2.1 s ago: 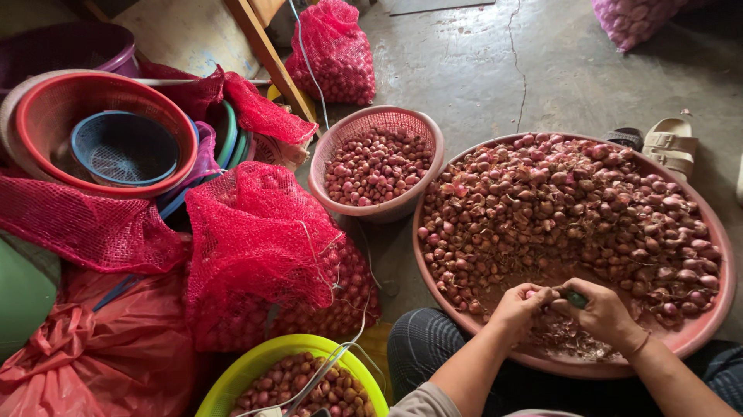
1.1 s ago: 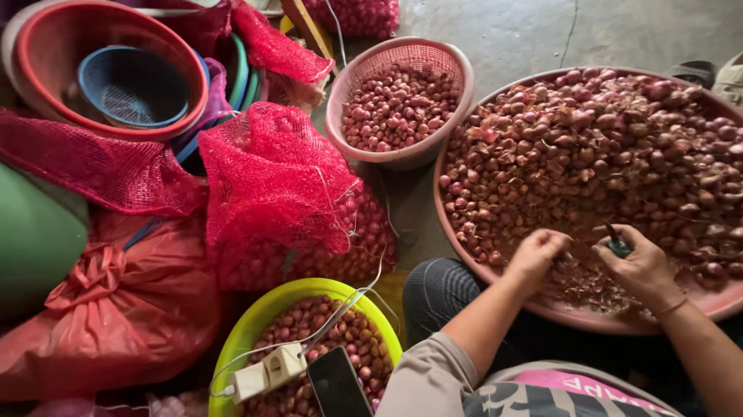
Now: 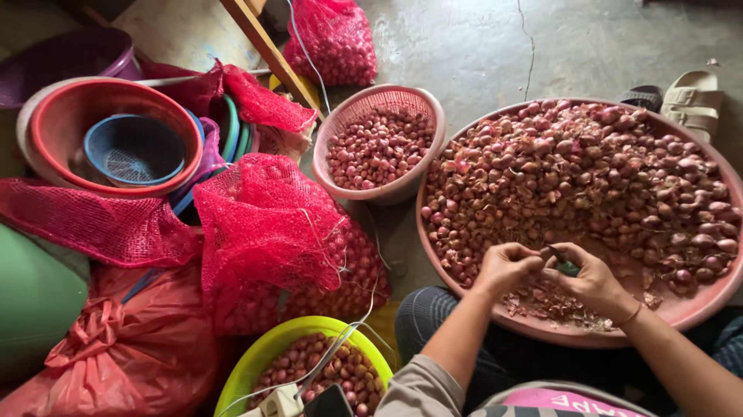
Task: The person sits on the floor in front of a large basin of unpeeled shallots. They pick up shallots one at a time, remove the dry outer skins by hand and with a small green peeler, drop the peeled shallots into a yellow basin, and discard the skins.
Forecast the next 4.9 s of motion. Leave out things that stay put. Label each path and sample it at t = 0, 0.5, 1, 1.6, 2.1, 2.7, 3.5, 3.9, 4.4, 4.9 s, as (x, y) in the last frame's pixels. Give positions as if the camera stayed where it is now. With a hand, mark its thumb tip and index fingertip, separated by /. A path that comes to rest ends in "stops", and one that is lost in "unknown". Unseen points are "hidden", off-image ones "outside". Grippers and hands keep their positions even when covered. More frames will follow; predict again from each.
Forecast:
small green-handled peeler: (564, 265) (568, 267) (585, 263) (564, 273) (587, 278) (595, 272) (579, 270) (567, 277) (565, 278) (558, 277)
small purple shallot: (542, 257) (548, 259) (558, 267) (547, 267) (555, 277) hidden hidden hidden hidden hidden
left hand: (539, 259)/(537, 257) (551, 263)/(547, 260) (556, 272)/(555, 261) (544, 271)/(543, 263) (548, 273)/(553, 268) (485, 249)/(489, 246) (541, 264)/(543, 260) (536, 264)/(537, 261) (536, 267)/(541, 260) (539, 269)/(536, 265)
right hand: (547, 272)/(545, 255) (551, 273)/(555, 256) (562, 268)/(561, 266) (563, 280)/(556, 264) (569, 284)/(568, 251) (579, 277)/(577, 258) (559, 274)/(557, 263) (561, 278)/(548, 267) (564, 275)/(551, 266) (560, 281)/(552, 265)

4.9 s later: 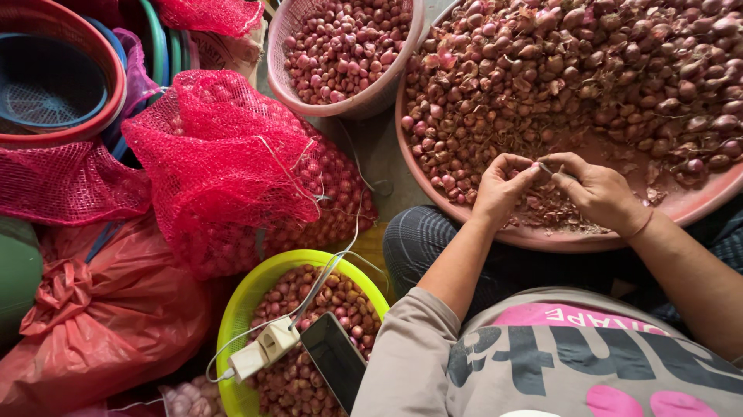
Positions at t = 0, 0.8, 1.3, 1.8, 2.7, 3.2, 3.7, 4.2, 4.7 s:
small green-handled peeler: (554, 173) (560, 171) (576, 177) (607, 163) (588, 166) (586, 167) (582, 166) (578, 169) (595, 158)
small purple shallot: (536, 167) (545, 172) (553, 176) hidden hidden hidden hidden hidden hidden
left hand: (532, 167)/(530, 163) (544, 174)/(538, 172) (545, 176)/(549, 171) (517, 162)/(513, 157) (554, 173)/(556, 171) (552, 177)/(554, 172) stops
right hand: (556, 178)/(547, 160) (555, 173)/(548, 171) (556, 182)/(558, 175) (584, 173)/(589, 146) (565, 170)/(565, 169) (564, 174)/(563, 168) (564, 176)/(556, 167) (561, 176)/(557, 169) (575, 165)/(567, 163)

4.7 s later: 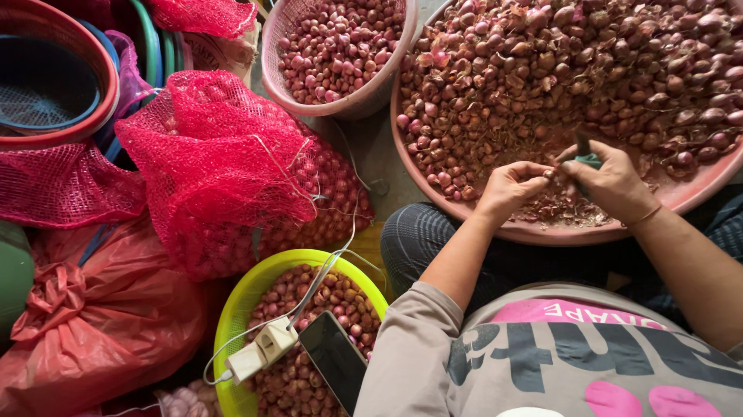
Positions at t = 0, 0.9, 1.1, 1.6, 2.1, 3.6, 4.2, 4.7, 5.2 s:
small green-handled peeler: (586, 155) (575, 163) (573, 162) (597, 147) (582, 157) (573, 164) (563, 164) (544, 167) (547, 170)
left hand: (546, 178)/(550, 171) (539, 170)/(546, 162) (539, 169)/(547, 160) (540, 171)/(547, 156) (542, 175)/(546, 166) (502, 168)/(508, 163) (532, 172)/(532, 162) (530, 170)/(525, 165) (542, 175)/(533, 168)
right hand: (567, 162)/(559, 160) (555, 169)/(556, 167) (555, 169)/(554, 168) (575, 149)/(574, 149) (557, 166)/(561, 143) (551, 171)/(547, 159) (543, 168)/(541, 159) stops

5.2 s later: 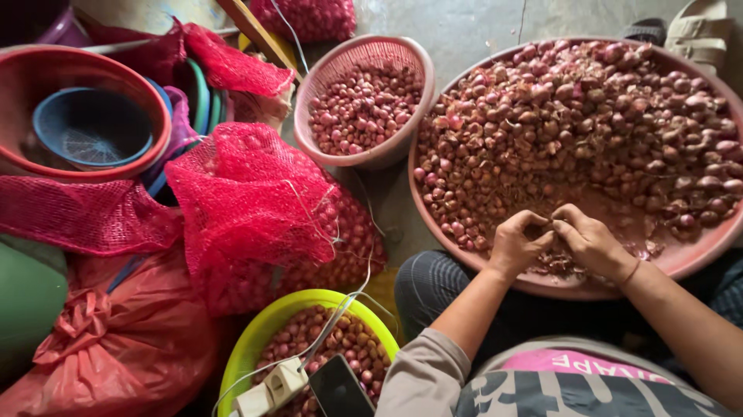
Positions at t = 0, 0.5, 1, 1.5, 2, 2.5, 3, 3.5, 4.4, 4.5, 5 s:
small green-handled peeler: (557, 226) (574, 221) (576, 233) (566, 234) (576, 238) (571, 240) (580, 237) (575, 196) (558, 214) stops
small purple shallot: (549, 228) (552, 225) (546, 216) (538, 216) (544, 218) (542, 221) (552, 217) hidden hidden hidden hidden
left hand: (553, 230)/(544, 223) (551, 233)/(550, 224) (534, 217)/(532, 213) (536, 223)/(529, 210) (537, 224)/(534, 211) (542, 226)/(534, 211) (543, 230)/(540, 211) (521, 214)/(520, 208) (528, 214)/(531, 206) stops
right hand: (557, 223)/(553, 219) (555, 221)/(561, 218) (572, 219)/(558, 208) (565, 225)/(550, 215) (571, 223)/(554, 213) (566, 229)/(549, 217) (571, 222)/(562, 212) (560, 206)/(564, 188) (538, 218)/(537, 201) (538, 216)/(539, 203) (553, 210)/(545, 196)

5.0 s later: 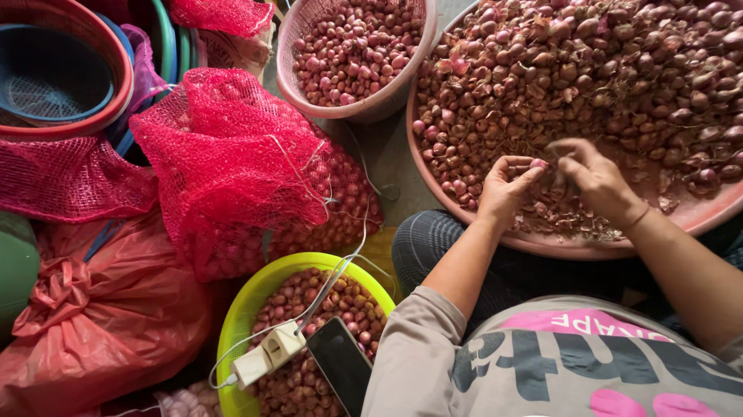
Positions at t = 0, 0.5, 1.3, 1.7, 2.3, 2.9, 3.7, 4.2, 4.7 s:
small green-handled peeler: (562, 169) (567, 181) (558, 163) (564, 151) (549, 160) (497, 144) (514, 144) (514, 145) (502, 162)
small purple shallot: (539, 164) (516, 154) hidden hidden hidden hidden hidden hidden hidden
small purple shallot: hidden hidden (498, 151) (532, 164) (489, 137) hidden hidden hidden hidden
left hand: (536, 168)/(533, 161) (519, 149)/(514, 151) (488, 141)/(498, 148) (534, 172)/(536, 165) (497, 138)/(494, 134) (453, 157)/(459, 147) (488, 147)/(485, 149) (481, 158)/(480, 149) (485, 161)/(484, 158)
right hand: (560, 162)/(552, 147) (566, 166)/(552, 159) (532, 175)/(533, 149) (544, 155)/(542, 150) (540, 152)/(531, 144) (481, 154)/(478, 144) (497, 151)/(499, 144) (498, 154)/(493, 144) (503, 165)/(499, 151)

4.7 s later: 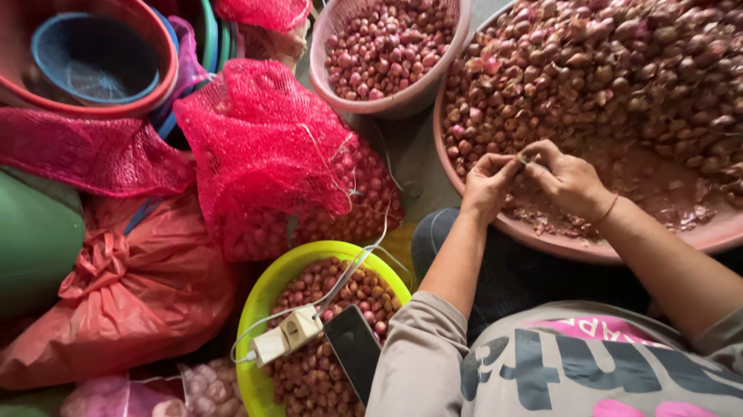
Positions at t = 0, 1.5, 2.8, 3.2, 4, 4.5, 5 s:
small green-handled peeler: (529, 163) (569, 176) (596, 175) (612, 170) (586, 180) (609, 173) (611, 185)
small purple shallot: (518, 161) (553, 176) hidden hidden hidden hidden hidden
small purple shallot: hidden hidden hidden hidden (565, 178) (581, 176) (576, 173)
left hand: (512, 162)/(511, 159) (546, 175)/(546, 173) (458, 61)/(411, 39) (527, 153)/(531, 145) (571, 176)/(564, 172) (577, 180)/(577, 176) (573, 172)/(576, 164)
right hand: (531, 166)/(527, 152) (557, 186)/(562, 174) (585, 189)/(589, 168) (596, 176)/(601, 157) (575, 188)/(575, 168) (584, 176)/(586, 167) (602, 173)/(591, 158)

